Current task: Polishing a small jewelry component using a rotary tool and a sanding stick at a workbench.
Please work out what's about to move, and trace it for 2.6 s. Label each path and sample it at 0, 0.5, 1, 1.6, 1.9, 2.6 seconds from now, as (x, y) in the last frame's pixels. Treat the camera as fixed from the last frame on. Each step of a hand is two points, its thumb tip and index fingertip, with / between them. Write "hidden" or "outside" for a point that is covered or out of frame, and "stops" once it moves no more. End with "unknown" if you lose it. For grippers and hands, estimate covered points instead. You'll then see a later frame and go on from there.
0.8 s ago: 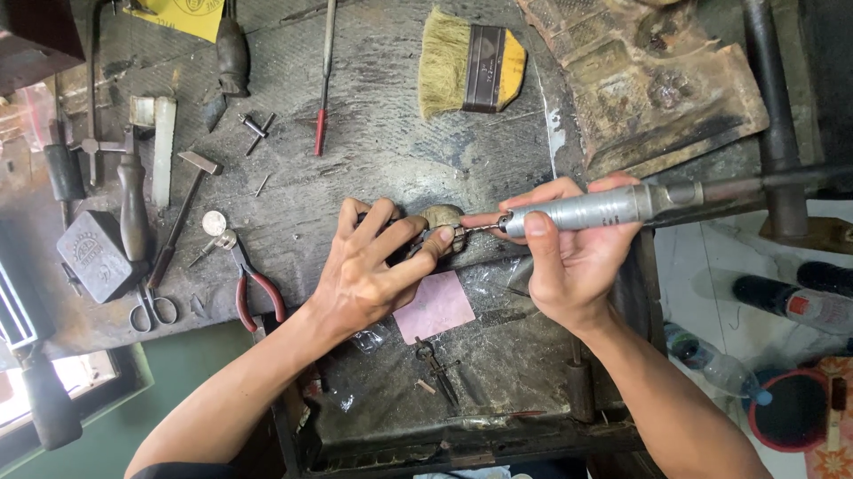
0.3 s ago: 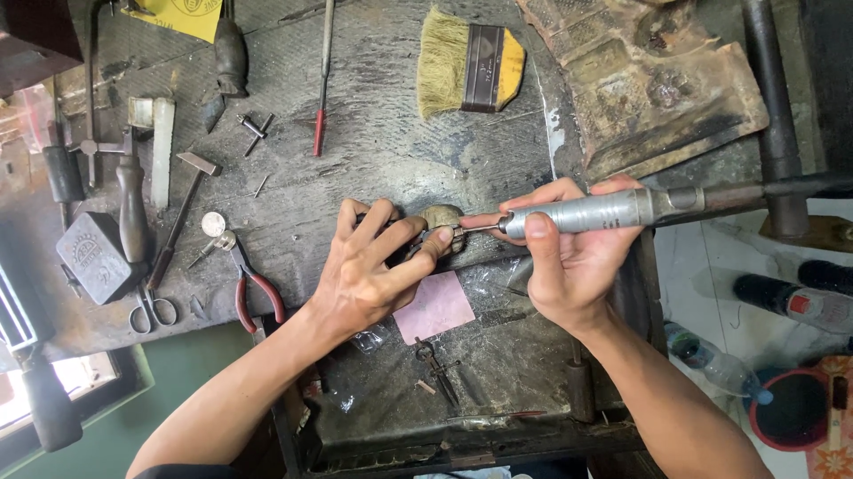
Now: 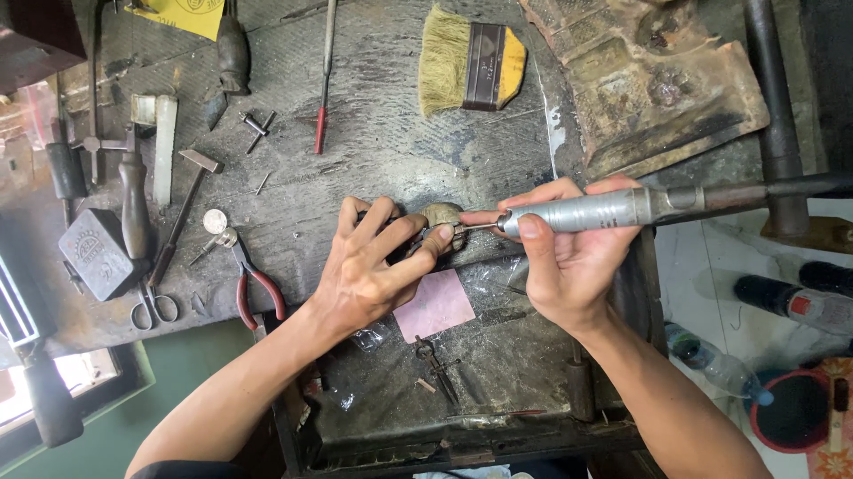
silver rotary tool handpiece: (593, 212) (603, 208) (628, 224) (602, 229) (613, 224) (594, 230)
black pliers with small jewelry piece: (414, 242) (411, 243) (379, 226) (393, 246) (415, 247) (411, 240)
left hand: (423, 241)/(444, 234) (420, 237)/(443, 234) (394, 217)/(392, 223) (395, 217)/(383, 221) (431, 246)/(427, 237) (426, 242)/(445, 231)
right hand: (524, 217)/(575, 199) (541, 209)/(597, 183) (568, 223)/(636, 186) (551, 227)/(604, 198) (552, 225)/(612, 195) (525, 225)/(589, 212)

